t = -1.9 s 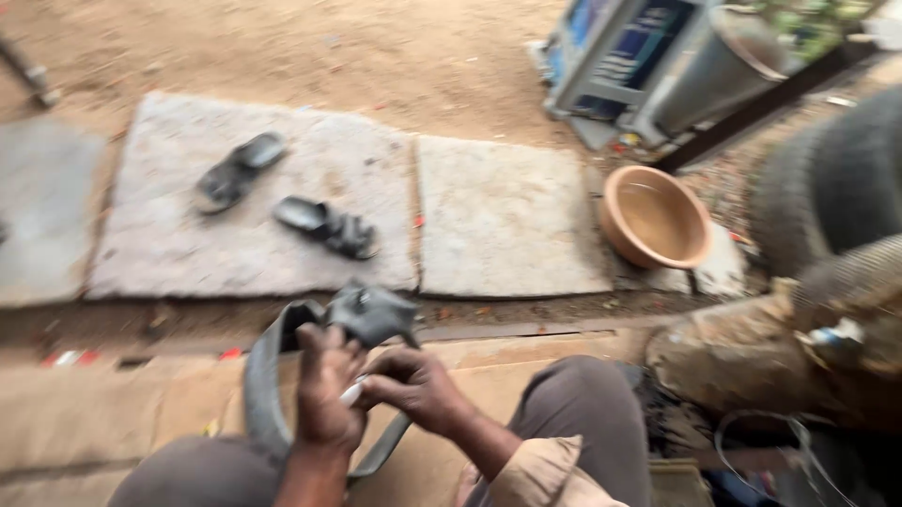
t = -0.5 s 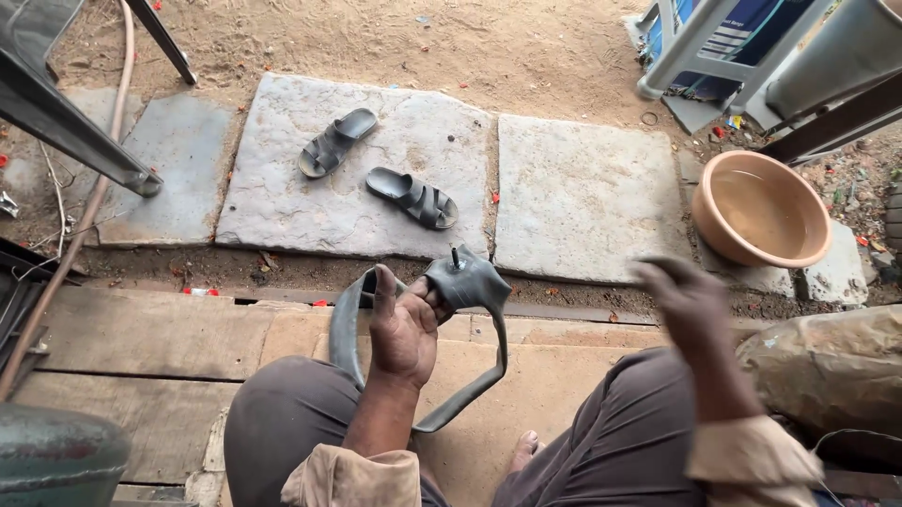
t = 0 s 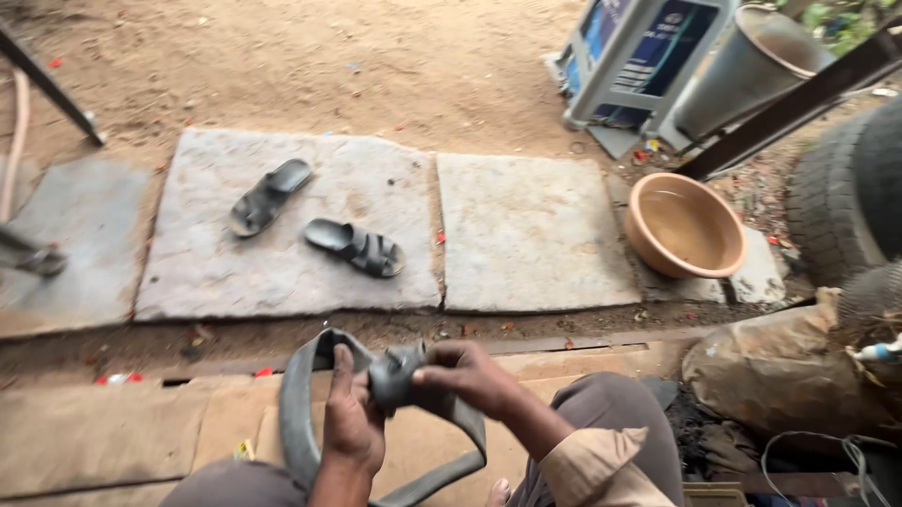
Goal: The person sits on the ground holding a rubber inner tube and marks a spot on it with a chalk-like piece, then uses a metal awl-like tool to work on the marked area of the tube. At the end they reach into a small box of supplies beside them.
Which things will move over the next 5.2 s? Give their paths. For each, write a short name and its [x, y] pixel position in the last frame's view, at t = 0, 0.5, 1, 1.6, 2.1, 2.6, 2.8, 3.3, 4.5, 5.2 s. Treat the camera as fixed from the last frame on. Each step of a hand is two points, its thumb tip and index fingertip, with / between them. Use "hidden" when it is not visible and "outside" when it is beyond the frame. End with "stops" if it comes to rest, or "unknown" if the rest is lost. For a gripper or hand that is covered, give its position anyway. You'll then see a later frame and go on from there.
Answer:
black rubber inner tube: [399, 376] [397, 374] [402, 374] [405, 365] [408, 418] [365, 346] [385, 344] [403, 347] [404, 349] [400, 358]
left hand: [337, 356]/[393, 363] [373, 360]/[383, 356] [386, 354]/[390, 352] [389, 351]/[390, 345] [382, 362]/[401, 383] [338, 342]/[338, 323] [377, 352]/[369, 331] [407, 359]/[400, 341] [401, 364]/[396, 350] [392, 371]/[392, 356]
right hand: [421, 373]/[419, 375] [420, 393]/[422, 395] [422, 383]/[421, 385] [423, 379]/[418, 376] [432, 422]/[415, 411] [417, 366]/[401, 370] [416, 358]/[403, 354] [420, 351]/[407, 353] [418, 360]/[407, 366] [419, 355]/[416, 359]

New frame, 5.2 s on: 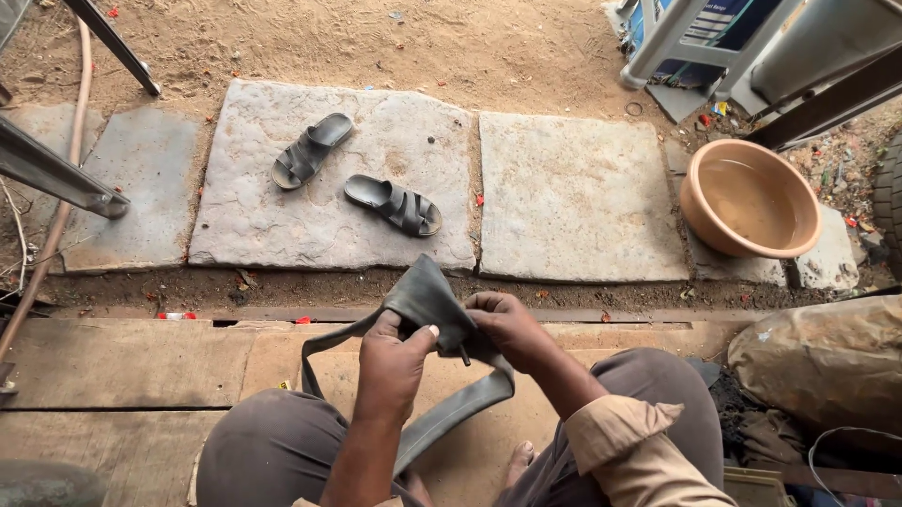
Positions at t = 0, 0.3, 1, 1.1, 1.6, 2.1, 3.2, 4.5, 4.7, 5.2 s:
black rubber inner tube: [443, 313] [452, 298] [444, 306] [444, 307] [447, 310] [440, 317] [460, 331] [466, 335] stops
left hand: [436, 325]/[435, 310] [446, 317]/[431, 335] [439, 325]/[440, 344] [437, 325]/[441, 340] [439, 330]/[445, 343] [423, 310]/[425, 316] [449, 317]/[450, 316] [448, 311]/[458, 317] [452, 312]/[461, 320] [454, 314]/[462, 323]
right hand: [461, 312]/[457, 316] [474, 303]/[467, 306] [468, 311]/[463, 315] [466, 314]/[458, 322] [466, 316]/[461, 304] [460, 346]/[452, 335] [468, 321]/[458, 323] [475, 318]/[459, 317] [478, 301]/[462, 326] [468, 311]/[461, 329]

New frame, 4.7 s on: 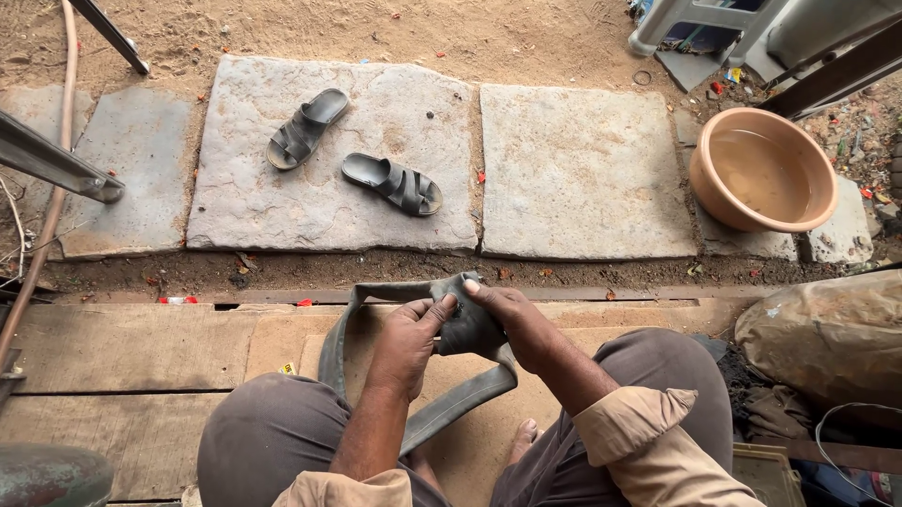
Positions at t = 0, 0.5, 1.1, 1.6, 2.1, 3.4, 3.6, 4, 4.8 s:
left hand: [447, 298]/[457, 305] [449, 300]/[458, 309] [450, 302]/[461, 312] [448, 299]/[457, 304] [433, 296]/[450, 301] [433, 293]/[453, 302] [433, 293]/[453, 302] [415, 287]/[444, 305] [393, 282]/[436, 303]
right hand: [474, 285]/[459, 311] [464, 296]/[457, 315] [464, 298]/[457, 315] [473, 290]/[458, 308] [459, 300]/[456, 320] [461, 300]/[460, 319] [462, 300]/[459, 318] [467, 299]/[461, 319] [501, 333]/[456, 318]

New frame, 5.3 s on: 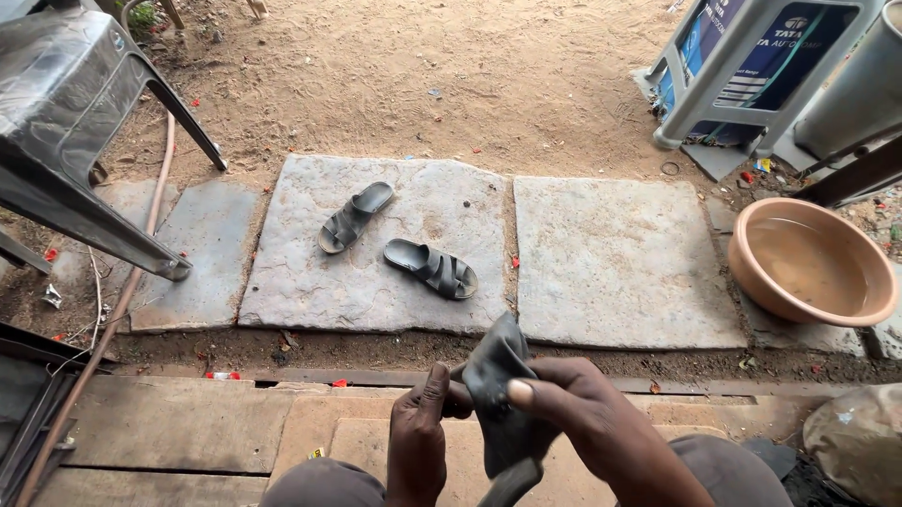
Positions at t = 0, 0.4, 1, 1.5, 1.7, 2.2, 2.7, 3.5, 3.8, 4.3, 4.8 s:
black rubber inner tube: [500, 401] [491, 413] [487, 421] [489, 417] [489, 418] [496, 406] [491, 415] [490, 419] stops
left hand: [435, 369]/[467, 404] [460, 380]/[490, 399] [464, 382]/[489, 394] [468, 382]/[491, 397] [464, 381]/[490, 395] [472, 387]/[492, 396] [470, 386]/[492, 390] [469, 388]/[486, 388] [469, 387]/[486, 389] [467, 385]/[486, 387] [479, 387]/[490, 394]
right hand: [517, 392]/[494, 404] [489, 384]/[484, 404] [484, 388]/[484, 409] [487, 385]/[484, 405] [487, 383]/[483, 404] [508, 364]/[492, 390] [488, 385]/[480, 403] [483, 390]/[480, 412] [491, 381]/[481, 407] stops

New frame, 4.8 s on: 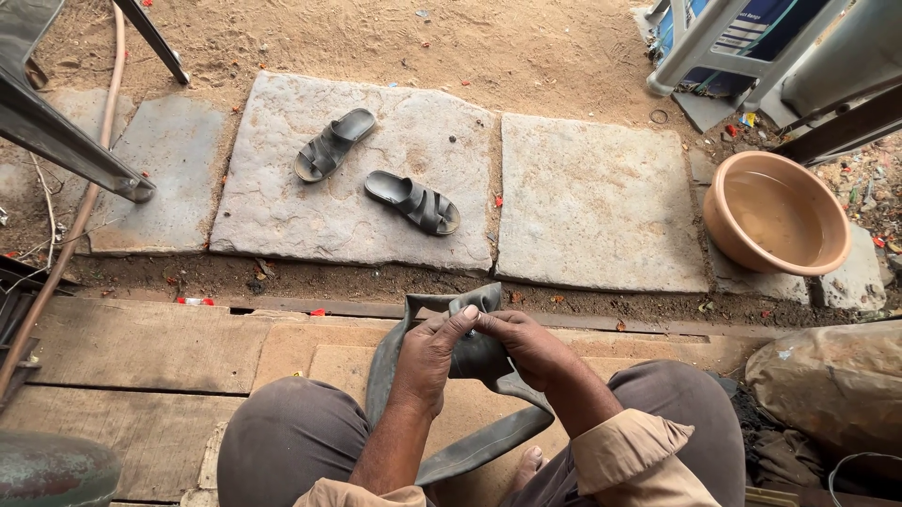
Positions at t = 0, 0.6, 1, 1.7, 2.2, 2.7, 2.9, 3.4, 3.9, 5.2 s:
black rubber inner tube: [476, 348] [469, 331] [471, 332] [472, 330] [474, 330] [467, 322] [467, 316] [533, 257] [450, 307] [474, 302]
left hand: [468, 311]/[478, 320] [446, 308]/[458, 304] [454, 309]/[460, 301] [458, 309]/[469, 314] [458, 312]/[472, 325] [448, 297]/[467, 306] [444, 295]/[459, 288] [498, 233]/[519, 192] [416, 265]/[436, 240] [460, 273]/[463, 266]
right hand: [479, 313]/[466, 331] [482, 315]/[468, 317] [481, 313]/[468, 313] [480, 319]/[472, 321] [482, 318]/[474, 322] [481, 308]/[469, 310] [485, 320]/[473, 322] [589, 246]/[520, 240] [477, 345]/[448, 339] [476, 322]/[472, 322]

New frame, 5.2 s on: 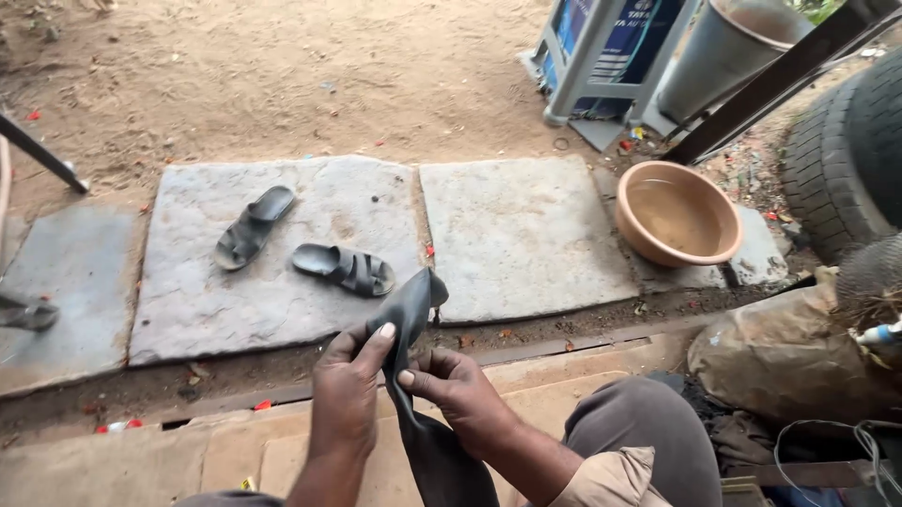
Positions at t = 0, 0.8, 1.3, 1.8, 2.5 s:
black rubber inner tube: [402, 355] [420, 345] [440, 352] [434, 363] [436, 367]
left hand: [383, 329]/[386, 321] [381, 323]/[385, 324] [415, 338]/[410, 312] [406, 331]/[415, 324] [417, 331]/[405, 331]
right hand: [406, 375]/[404, 375] [449, 335]/[444, 342] [448, 333]/[434, 336] [438, 347]/[426, 345] [441, 349]/[430, 350]

